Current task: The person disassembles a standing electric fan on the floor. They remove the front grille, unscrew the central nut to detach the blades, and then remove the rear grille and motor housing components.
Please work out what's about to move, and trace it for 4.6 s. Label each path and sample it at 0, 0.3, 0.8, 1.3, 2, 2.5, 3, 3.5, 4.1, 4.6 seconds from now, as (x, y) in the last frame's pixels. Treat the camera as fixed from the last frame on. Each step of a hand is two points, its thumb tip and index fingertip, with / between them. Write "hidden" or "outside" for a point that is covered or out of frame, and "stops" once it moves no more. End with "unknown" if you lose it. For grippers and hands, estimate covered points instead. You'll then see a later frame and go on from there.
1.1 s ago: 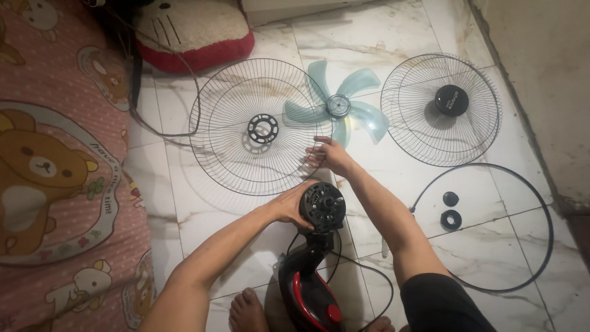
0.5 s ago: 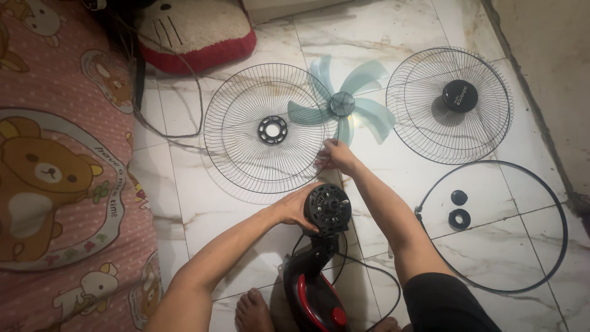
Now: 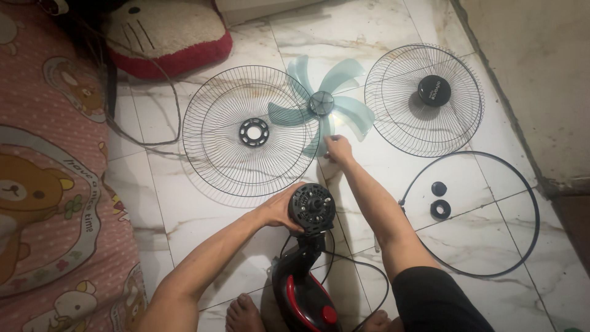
teal five-blade fan propeller: (321, 103) (326, 105) (333, 102) (335, 99) (335, 101) (350, 100) stops
wire fan grille with solid black cap: (427, 98) (427, 98) (427, 98) (429, 91) (432, 84) stops
black and red fan motor body: (307, 251) (312, 249) (312, 242) (312, 237) (313, 237) (312, 240) (313, 240) (316, 239) (320, 234) (315, 245)
left hand: (300, 233)/(311, 187) (305, 231)/(317, 187) (306, 222)/(319, 176) (306, 218)/(317, 172) (307, 217)/(319, 174) (307, 221)/(319, 177) (309, 221)/(320, 176) (311, 219)/(320, 173) (314, 213)/(315, 164) (315, 218)/(318, 171)
right hand: (326, 137)/(328, 141) (331, 142)/(329, 145) (340, 138)/(342, 148) (407, 125)/(397, 134) (380, 130)/(378, 130) (396, 127)/(395, 128) (321, 146)/(323, 148) (318, 142)/(317, 143) (354, 201)/(341, 192) (325, 247)/(337, 214)

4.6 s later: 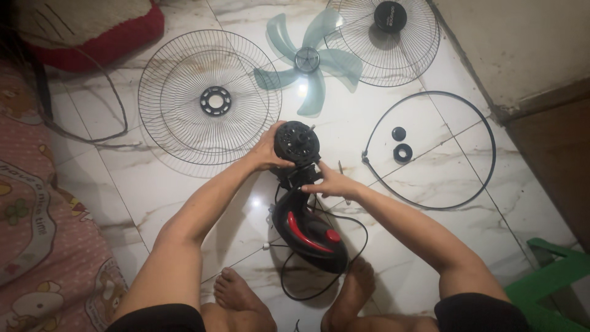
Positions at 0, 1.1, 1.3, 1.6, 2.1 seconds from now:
green-handled screwdriver: (342, 172) (342, 174) (344, 178) (354, 159) (332, 148)
left hand: (291, 167)/(285, 121) (297, 167)/(294, 124) stops
right hand: (305, 188)/(312, 160) (334, 182)/(348, 179) (342, 185)/(351, 182) (358, 164)/(357, 158) (334, 144)/(341, 146)

